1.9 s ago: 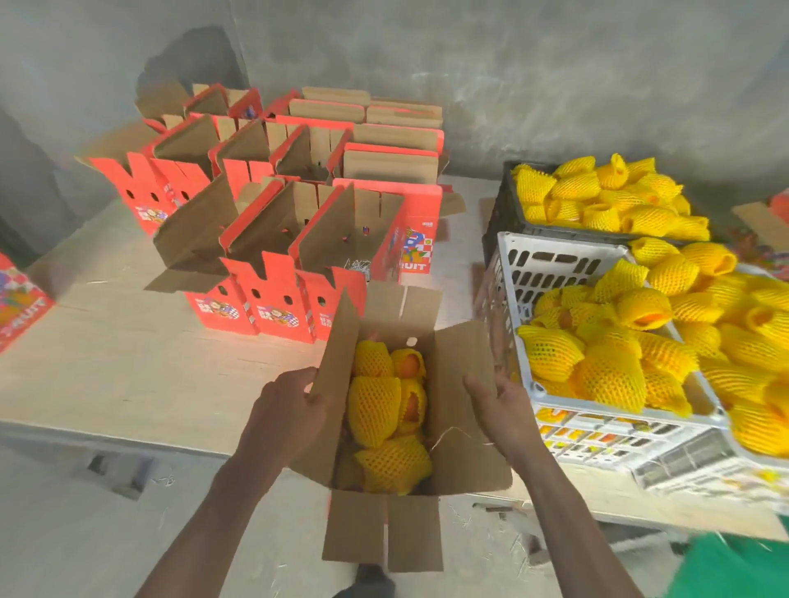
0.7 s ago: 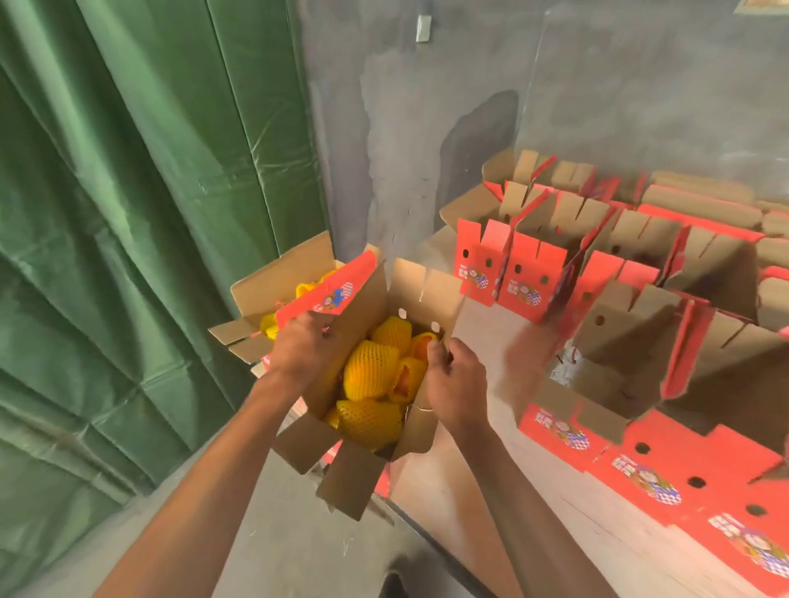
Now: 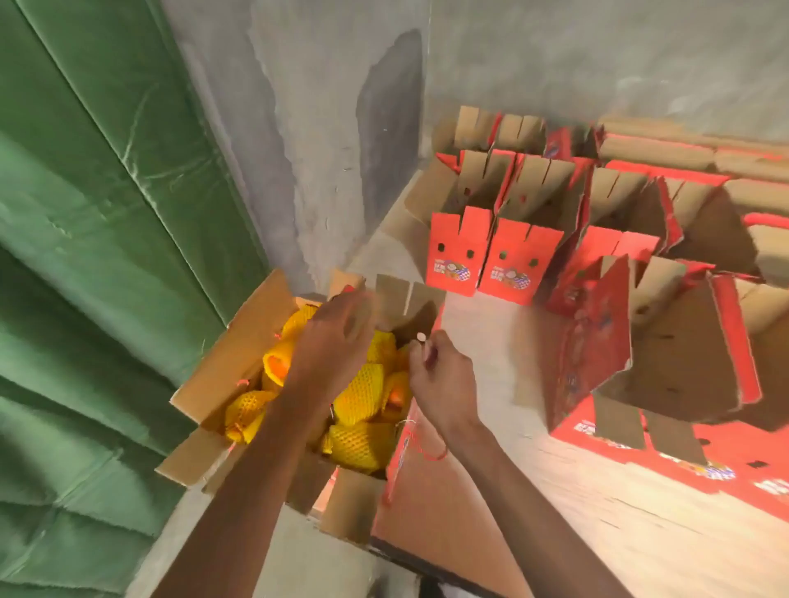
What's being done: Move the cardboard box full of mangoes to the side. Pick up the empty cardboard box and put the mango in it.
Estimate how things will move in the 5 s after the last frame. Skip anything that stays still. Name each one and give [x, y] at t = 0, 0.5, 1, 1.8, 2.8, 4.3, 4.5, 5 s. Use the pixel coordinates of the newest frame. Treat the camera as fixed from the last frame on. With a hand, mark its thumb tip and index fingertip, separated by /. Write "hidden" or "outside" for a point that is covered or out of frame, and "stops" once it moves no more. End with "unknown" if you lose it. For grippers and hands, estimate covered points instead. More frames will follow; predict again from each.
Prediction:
open red cardboard fruit box: [767, 401] [767, 401] [767, 401] [767, 401] outside outside outside outside
left hand: [372, 315]/[372, 296] [559, 335]/[561, 322] outside [720, 338]/[697, 344] outside outside outside outside
right hand: [416, 345]/[427, 365] [604, 342]/[612, 342] outside outside outside outside outside outside

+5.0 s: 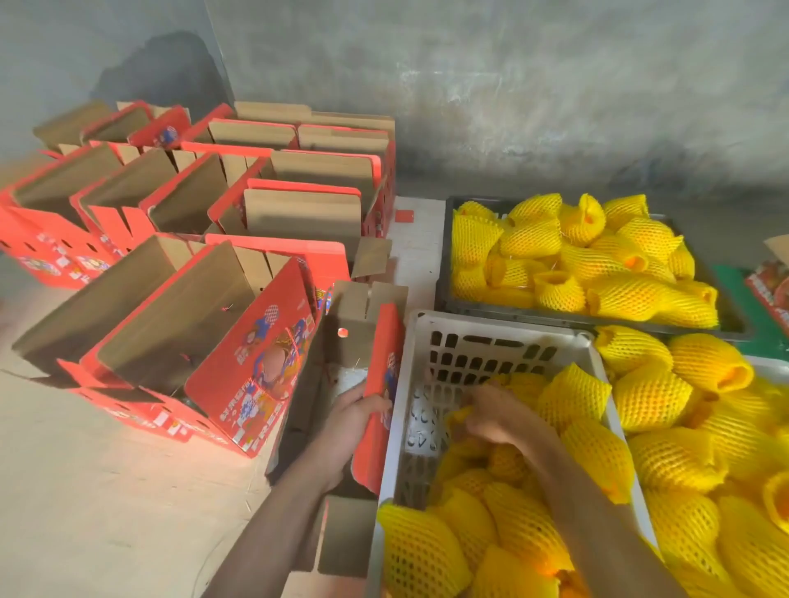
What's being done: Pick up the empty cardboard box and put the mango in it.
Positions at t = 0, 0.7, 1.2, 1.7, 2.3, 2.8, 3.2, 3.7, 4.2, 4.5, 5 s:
mango in yellow foam net: [464, 422] [383, 322] [357, 370] [351, 364] [342, 369] stops
mango in yellow foam net: hidden hidden hidden hidden hidden [419, 468] [414, 328] [329, 326] [369, 365] [371, 370] [359, 374]
mango in yellow foam net: hidden hidden hidden hidden hidden hidden [415, 472] [415, 472] [415, 472] [412, 474] [430, 342]
left hand: [390, 407]/[405, 391] [359, 320]/[388, 323] [352, 351]/[378, 363] [374, 374]/[379, 383] [365, 397]/[369, 399] [357, 405]/[371, 406] [371, 339]/[387, 341] [365, 324]/[362, 310] [372, 382]/[391, 345] [364, 393]/[358, 384] [384, 335]/[394, 330]
right hand: [460, 423]/[458, 408] [386, 328]/[395, 294] [450, 429]/[452, 416] [427, 482]/[439, 453] [428, 500]/[441, 473] [399, 450]/[406, 416] [449, 317]/[452, 300] [377, 327]/[359, 303] [401, 460]/[398, 446] [403, 489]/[399, 449] [423, 349]/[453, 325]

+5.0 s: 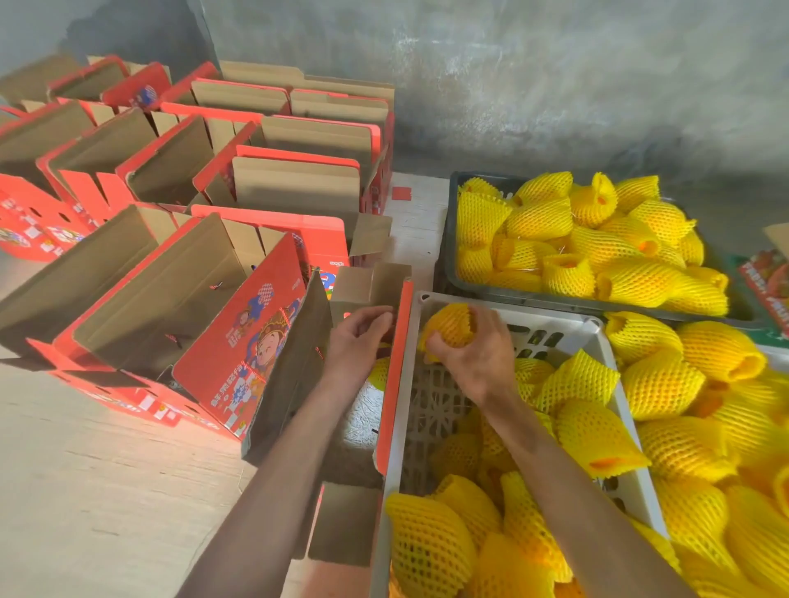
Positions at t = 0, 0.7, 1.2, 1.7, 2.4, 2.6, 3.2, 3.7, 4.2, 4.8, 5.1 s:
mango in yellow foam net: [449, 329] [352, 341] [355, 376] [347, 382] hidden hidden hidden hidden hidden hidden hidden
mango in yellow foam net: hidden hidden hidden hidden hidden hidden [494, 354] [391, 327] [374, 382] [375, 421] [375, 421]
mango in yellow foam net: hidden hidden hidden hidden hidden hidden hidden [522, 388] [490, 360] [450, 326] [387, 323]
left hand: [387, 319]/[397, 314] [349, 315]/[364, 320] [357, 387]/[334, 358] [359, 378]/[348, 359] [376, 377]/[364, 380] [378, 376]/[366, 383] [380, 345]/[393, 353] [340, 309]/[385, 311] [354, 353]/[380, 368] [343, 342]/[358, 341] [323, 308]/[356, 304]
right hand: [428, 334]/[458, 310] [476, 345]/[481, 337] [505, 379]/[522, 367] [510, 379]/[542, 357] [507, 365]/[533, 349] [514, 368]/[539, 353] [462, 350]/[518, 336] [431, 310]/[429, 288] [483, 382]/[493, 376] [450, 304]/[452, 301] [421, 314]/[397, 295]

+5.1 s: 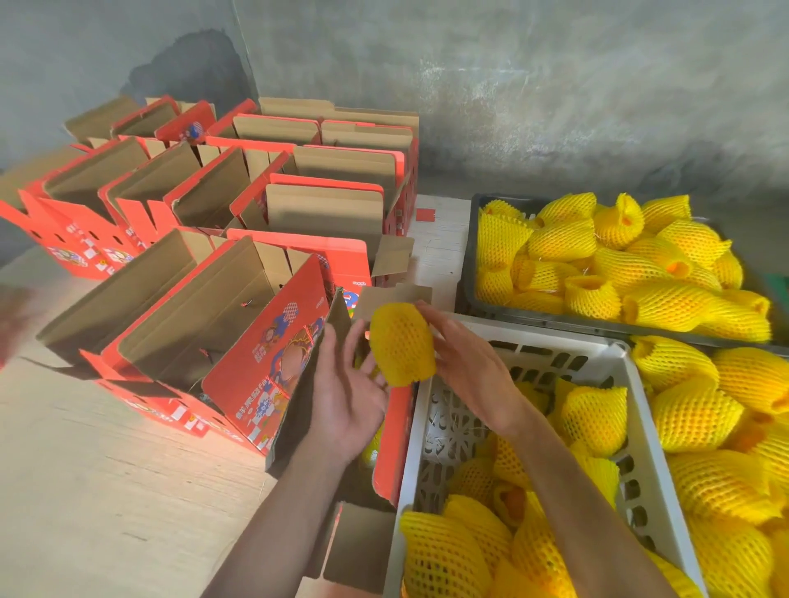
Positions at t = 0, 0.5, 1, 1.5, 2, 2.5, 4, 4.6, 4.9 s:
mango in yellow foam net: [402, 343] [360, 455] [362, 426] [362, 474] [362, 474] [362, 474] hidden hidden hidden
mango in yellow foam net: hidden hidden [486, 414] [424, 340] [383, 325] [374, 424] [371, 440] hidden hidden
mango in yellow foam net: hidden hidden hidden hidden hidden hidden [458, 436] [409, 350] [370, 337]
left hand: [342, 327]/[374, 323] [394, 445]/[387, 421] [384, 441]/[380, 420] [420, 322]/[432, 324] [400, 340]/[361, 298] [379, 439]/[391, 396] [377, 431]/[381, 443] [428, 378]/[393, 324] [351, 329]/[349, 316]
right hand: [437, 334]/[414, 315] [488, 437]/[490, 422] [468, 405]/[483, 396] [405, 348]/[429, 289] [427, 348]/[424, 321] [473, 433]/[477, 427] [434, 431]/[451, 412] [434, 349]/[406, 352] [435, 354]/[416, 335]

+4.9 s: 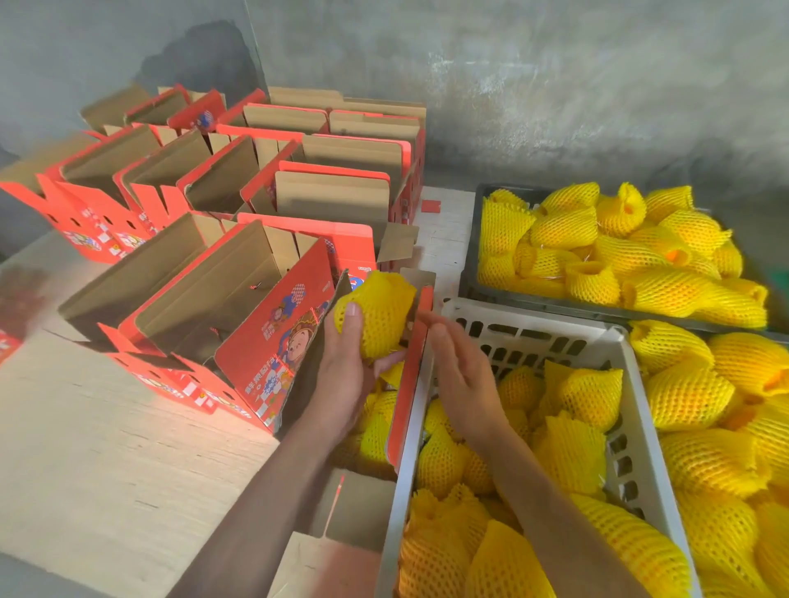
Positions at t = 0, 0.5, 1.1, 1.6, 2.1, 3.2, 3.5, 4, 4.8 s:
mango in yellow foam net: [375, 314] [374, 347] [373, 353] [369, 349] [364, 346] [364, 346] [364, 346] [364, 346] hidden
mango in yellow foam net: [440, 417] [441, 416] [462, 361] [400, 312] [391, 339] [394, 346] stops
mango in yellow foam net: [441, 464] [441, 464] [441, 464] [441, 464] [434, 464] [380, 335] [365, 355] [366, 375] hidden
mango in yellow foam net: hidden hidden hidden hidden hidden [467, 466] [467, 466] [460, 464] [367, 336]
left hand: [357, 305]/[355, 295] [350, 322]/[380, 351] [356, 347]/[367, 363] [387, 304]/[392, 299] [408, 340]/[387, 316] [389, 316]/[403, 319] [390, 360]/[373, 343] [363, 388]/[360, 357] [377, 320]/[365, 319]
right hand: [437, 330]/[419, 312] [421, 430]/[446, 392] [459, 351]/[483, 339] [390, 344]/[434, 282] [430, 485]/[424, 438] [416, 346]/[416, 313] [448, 390]/[440, 389] [458, 467]/[464, 444] [450, 350]/[432, 348]

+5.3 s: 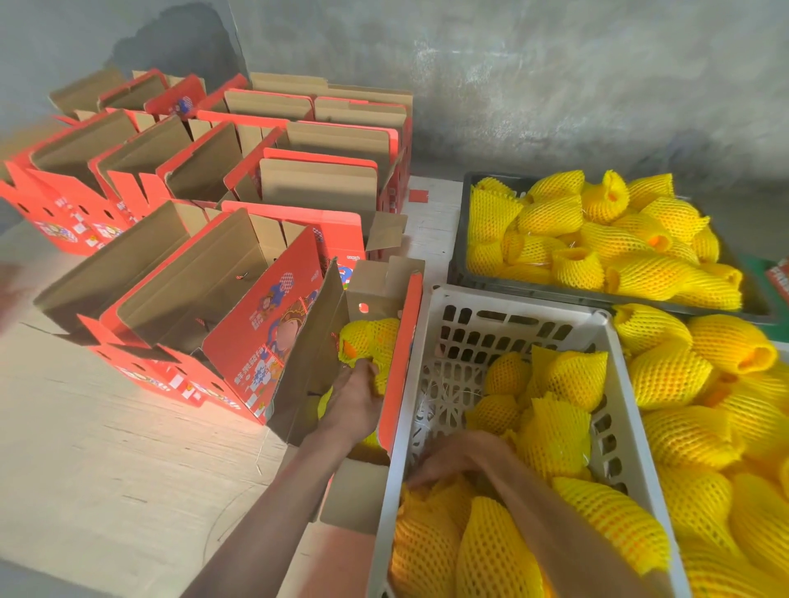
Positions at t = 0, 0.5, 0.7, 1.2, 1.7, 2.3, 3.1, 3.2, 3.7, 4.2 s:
mango in yellow foam net: hidden [430, 433] [457, 329] [354, 336] [343, 419] [342, 425] [336, 426] [335, 426] stops
mango in yellow foam net: hidden hidden hidden [451, 501] [451, 501] [451, 501] [464, 494] [457, 495] [441, 367] [420, 357]
left hand: [393, 396]/[379, 380] [371, 353]/[382, 355] [369, 333]/[376, 331] [335, 330]/[352, 316] [342, 442]/[367, 413] [362, 407]/[373, 402] [361, 407]/[370, 404] [362, 407]/[370, 405] [414, 364]/[406, 337] [437, 389]/[416, 334]
right hand: [406, 482]/[417, 473] [409, 418]/[434, 414] [464, 317]/[473, 314] [418, 319]/[397, 311] [444, 467]/[449, 465] [406, 501]/[423, 482] [419, 479]/[428, 457] [425, 479]/[438, 461] [466, 321]/[450, 345] [461, 303]/[423, 340]

